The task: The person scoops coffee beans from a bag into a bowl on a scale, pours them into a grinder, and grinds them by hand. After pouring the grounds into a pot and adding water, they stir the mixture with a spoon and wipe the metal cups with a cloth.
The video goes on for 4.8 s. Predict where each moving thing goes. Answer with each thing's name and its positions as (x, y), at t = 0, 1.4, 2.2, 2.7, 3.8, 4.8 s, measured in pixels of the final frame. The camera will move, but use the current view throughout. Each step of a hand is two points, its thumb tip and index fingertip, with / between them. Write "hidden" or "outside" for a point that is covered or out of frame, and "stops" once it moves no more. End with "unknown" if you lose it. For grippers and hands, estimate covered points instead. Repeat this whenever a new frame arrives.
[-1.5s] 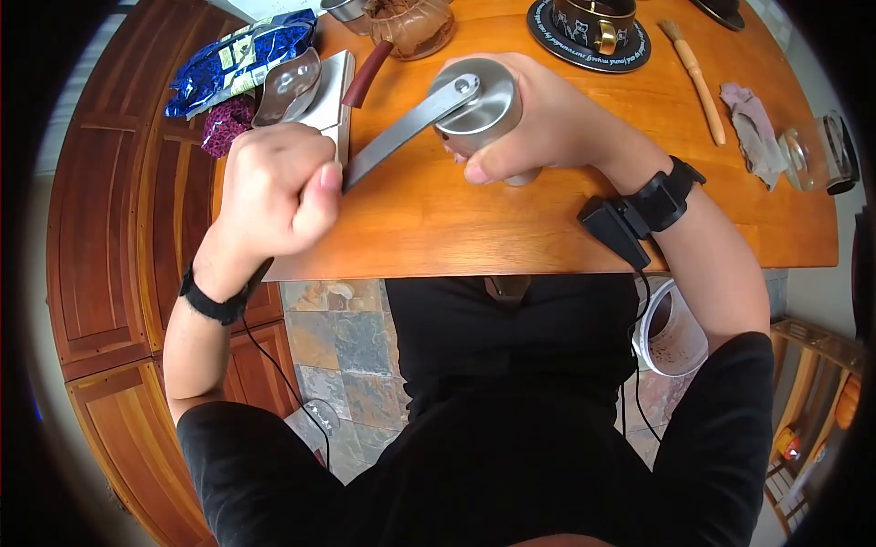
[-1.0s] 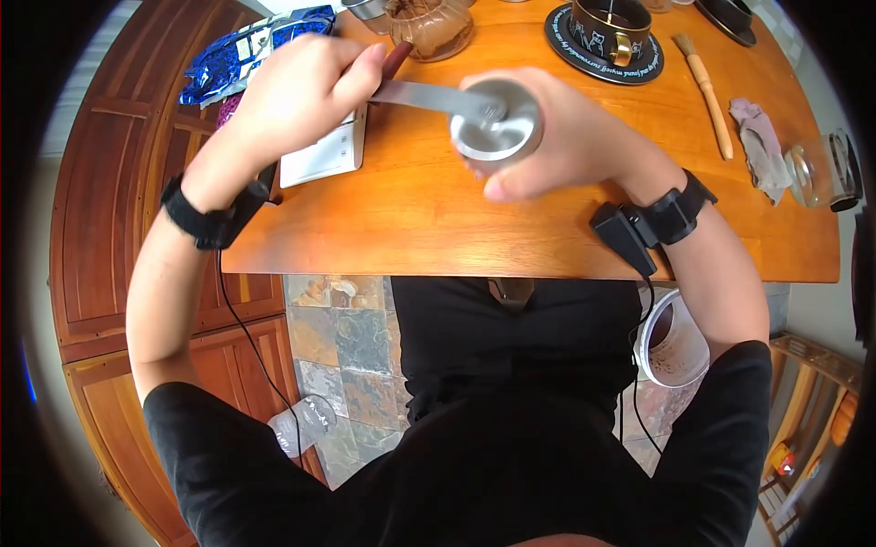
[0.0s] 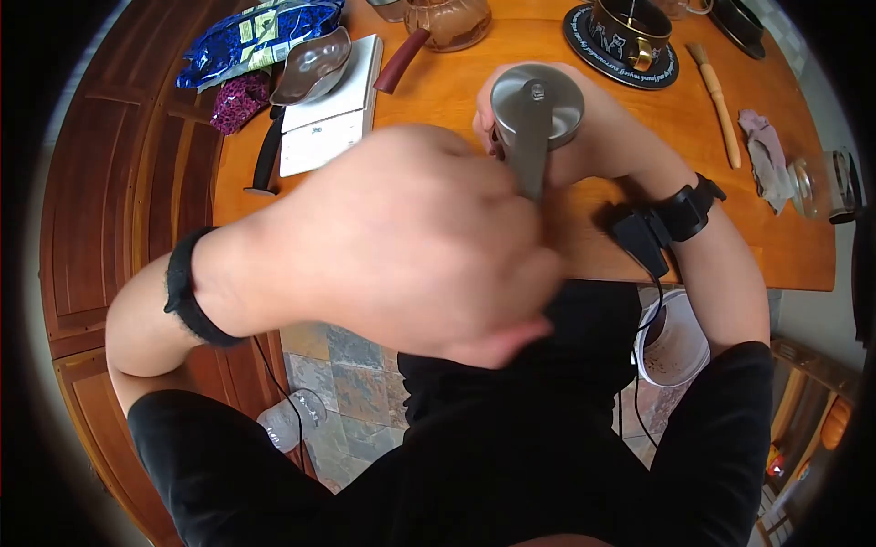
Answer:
stainless steel hand coffee grinder: (537, 118) (532, 100) (511, 135) (530, 143) (507, 147) (531, 66)
left hand: (521, 317)/(463, 268) (713, 300)/(663, 250) (410, 36)/(378, 53) (729, 101)/(655, 59) (405, 65)/(368, 90) (661, 195)/(643, 156)
right hand: (515, 174)/(497, 134) (519, 177)/(498, 138) (516, 205)/(494, 155) (525, 216)/(503, 169) (521, 219)/(497, 167) (532, 123)/(524, 85)

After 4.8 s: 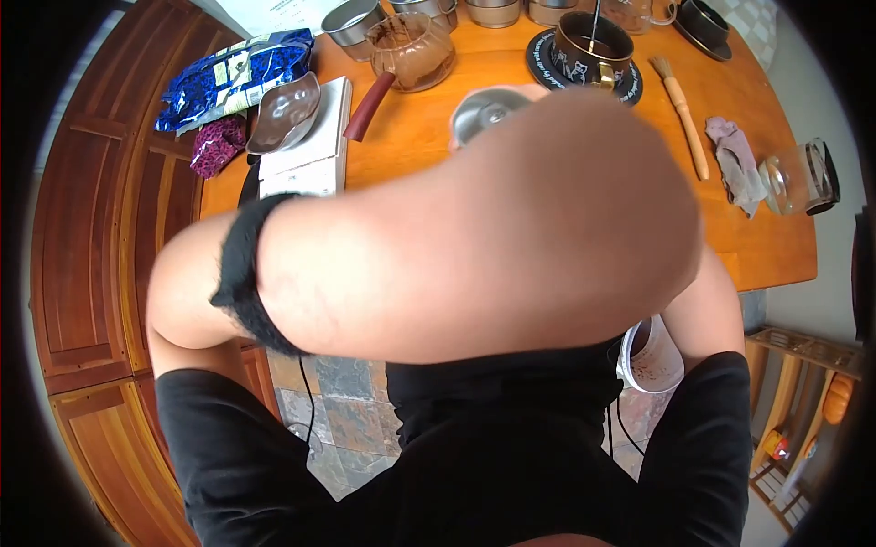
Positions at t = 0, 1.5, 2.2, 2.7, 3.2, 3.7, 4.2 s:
stainless steel hand coffee grinder: (487, 118) (537, 128) (518, 237) (483, 287) (501, 205) (490, 145) (482, 158)
left hand: (619, 232)/(599, 198) (398, 121)/(454, 68) (418, 92)/(461, 73) (446, 9)/(545, 14) (474, 44)/(499, 36) (425, 32)/(388, 40) (487, 2)/(426, 24)
right hand: (491, 174)/(483, 134) (526, 177)/(491, 122) (527, 313)/(490, 268) (514, 345)/(463, 305) (500, 276)/(449, 205) (481, 184)/(457, 116) (456, 216)/(462, 166)

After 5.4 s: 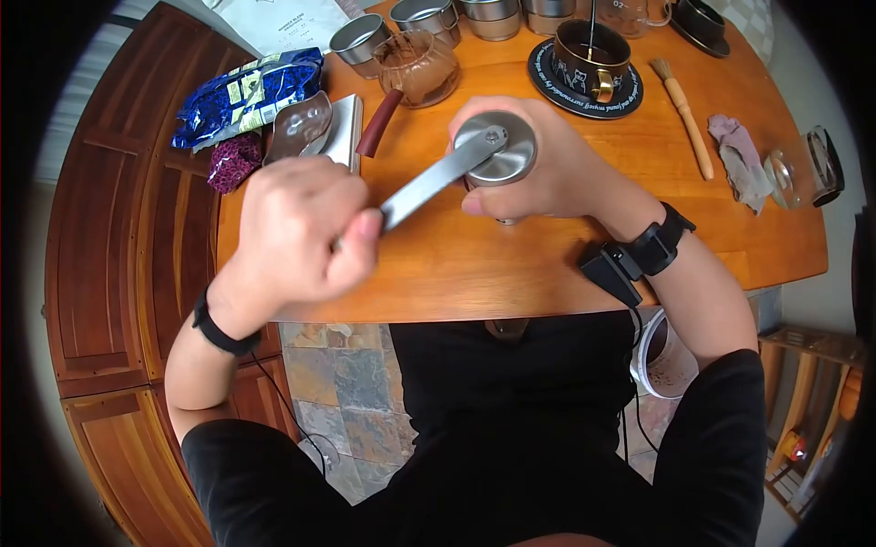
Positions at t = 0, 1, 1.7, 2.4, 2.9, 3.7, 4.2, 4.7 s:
stainless steel hand coffee grinder: (495, 155) (471, 202) (477, 174) (471, 168) (462, 198) (483, 168) (471, 188) (476, 183)
left hand: (374, 218)/(336, 227) (658, 150)/(613, 122) (362, 251)/(318, 248) (459, 39)/(400, 65) (613, 138)/(558, 118) (384, 275)/(342, 266) (435, 52)/(389, 83) (721, 194)/(693, 188)
right hand: (475, 210)/(460, 159) (455, 234)/(445, 188) (459, 235)/(440, 177) (453, 231)/(440, 181) (443, 246)/(430, 189) (463, 220)/(444, 170) (461, 255)/(444, 205) (461, 243)/(452, 196)

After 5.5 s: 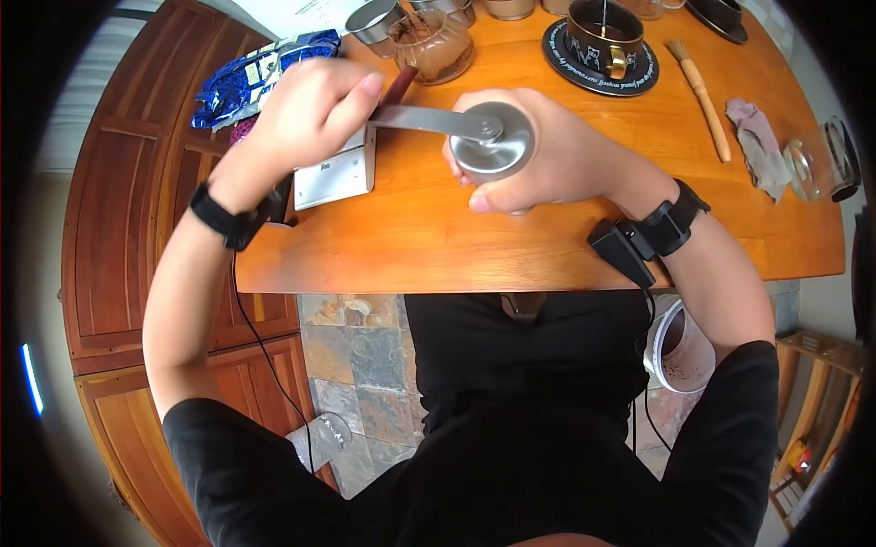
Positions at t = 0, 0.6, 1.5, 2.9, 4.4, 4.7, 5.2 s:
stainless steel hand coffee grinder: (493, 144) (484, 165) (500, 136) (504, 142) hidden (505, 129) (497, 147)
left hand: (378, 83)/(351, 106) (659, 100)/(580, 79) (397, 238)/(353, 228) (517, 330)/(457, 288) (634, 208)/(589, 179) (557, 300)/(522, 261) (367, 155)/(343, 183)
right hand: (481, 205)/(470, 164) (474, 227)/(460, 182) (488, 195)/(465, 143) (493, 199)/(465, 155) (487, 225)/(459, 177) (489, 183)/(464, 142) (494, 210)/(463, 156)

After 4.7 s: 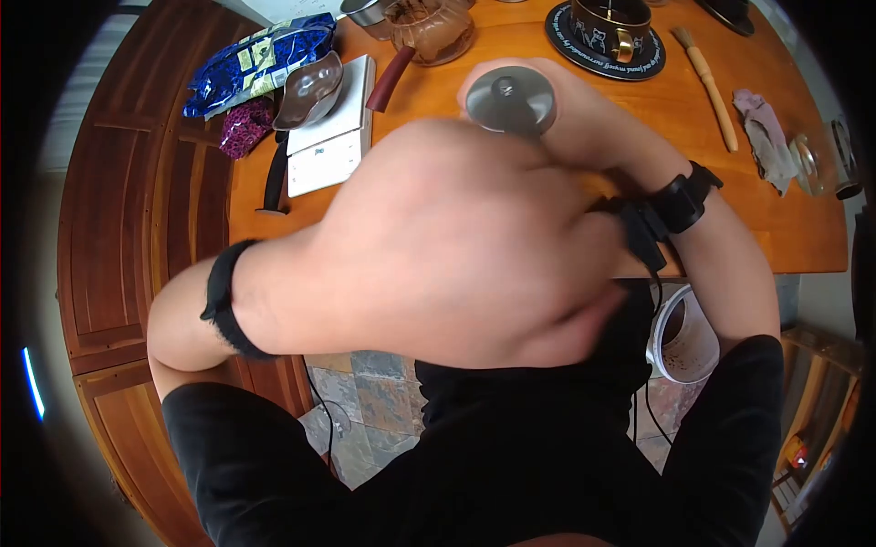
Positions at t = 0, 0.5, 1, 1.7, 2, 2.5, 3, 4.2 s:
stainless steel hand coffee grinder: (511, 107) (500, 127) (466, 169) (498, 85) (516, 115) (481, 158) hidden (500, 152)
left hand: (568, 291)/(531, 248) (361, 136)/(336, 166) outside/(432, 22) (593, 267)/(565, 225) (437, 259)/(384, 229) (400, 45)/(368, 80) (632, 153)/(585, 117) (427, 29)/(383, 43)
right hand: (492, 165)/(465, 121) (498, 193)/(464, 136) (485, 216)/(468, 180) (487, 149)/(459, 106) (504, 173)/(480, 122) (495, 223)/(456, 164) (501, 203)/(476, 159) (499, 227)/(458, 172)

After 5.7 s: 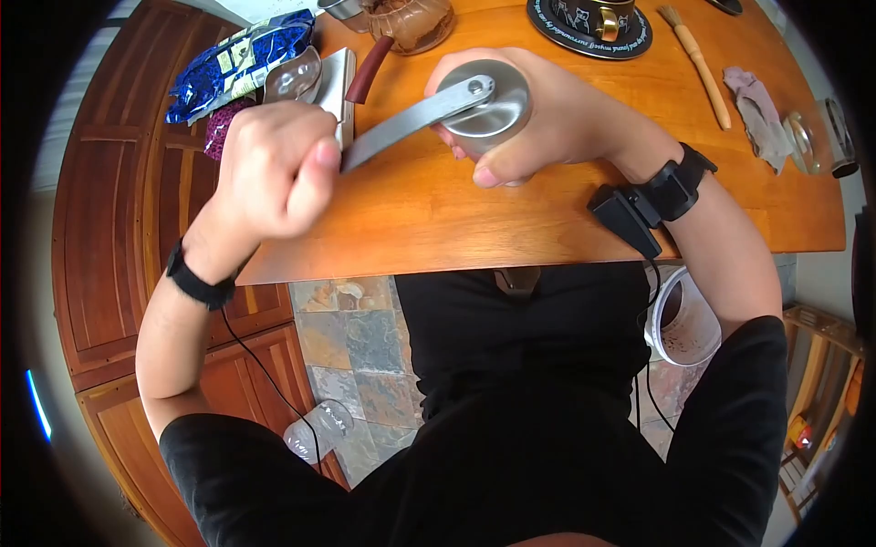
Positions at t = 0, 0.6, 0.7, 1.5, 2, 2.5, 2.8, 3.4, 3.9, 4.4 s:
stainless steel hand coffee grinder: (486, 115) (464, 152) (469, 153) (521, 89) (496, 130) (463, 179) (474, 108) outside (488, 109) hidden
left hand: (341, 149)/(306, 163) outside/(473, 7) (582, 31)/(522, 21) (416, 191)/(365, 192) (389, 29)/(368, 65) outside (558, 75)/(470, 50) (511, 156)/(451, 145) outside (593, 179)/(518, 129)
right hand: (487, 181)/(440, 121) (475, 233)/(432, 174) (479, 229)/(421, 173) (510, 143)/(465, 86) (503, 207)/(464, 150) (485, 218)/(477, 193) (450, 172)/(429, 147) (475, 62)/(477, 9) (483, 135)/(465, 84) (453, 121)/(447, 72)

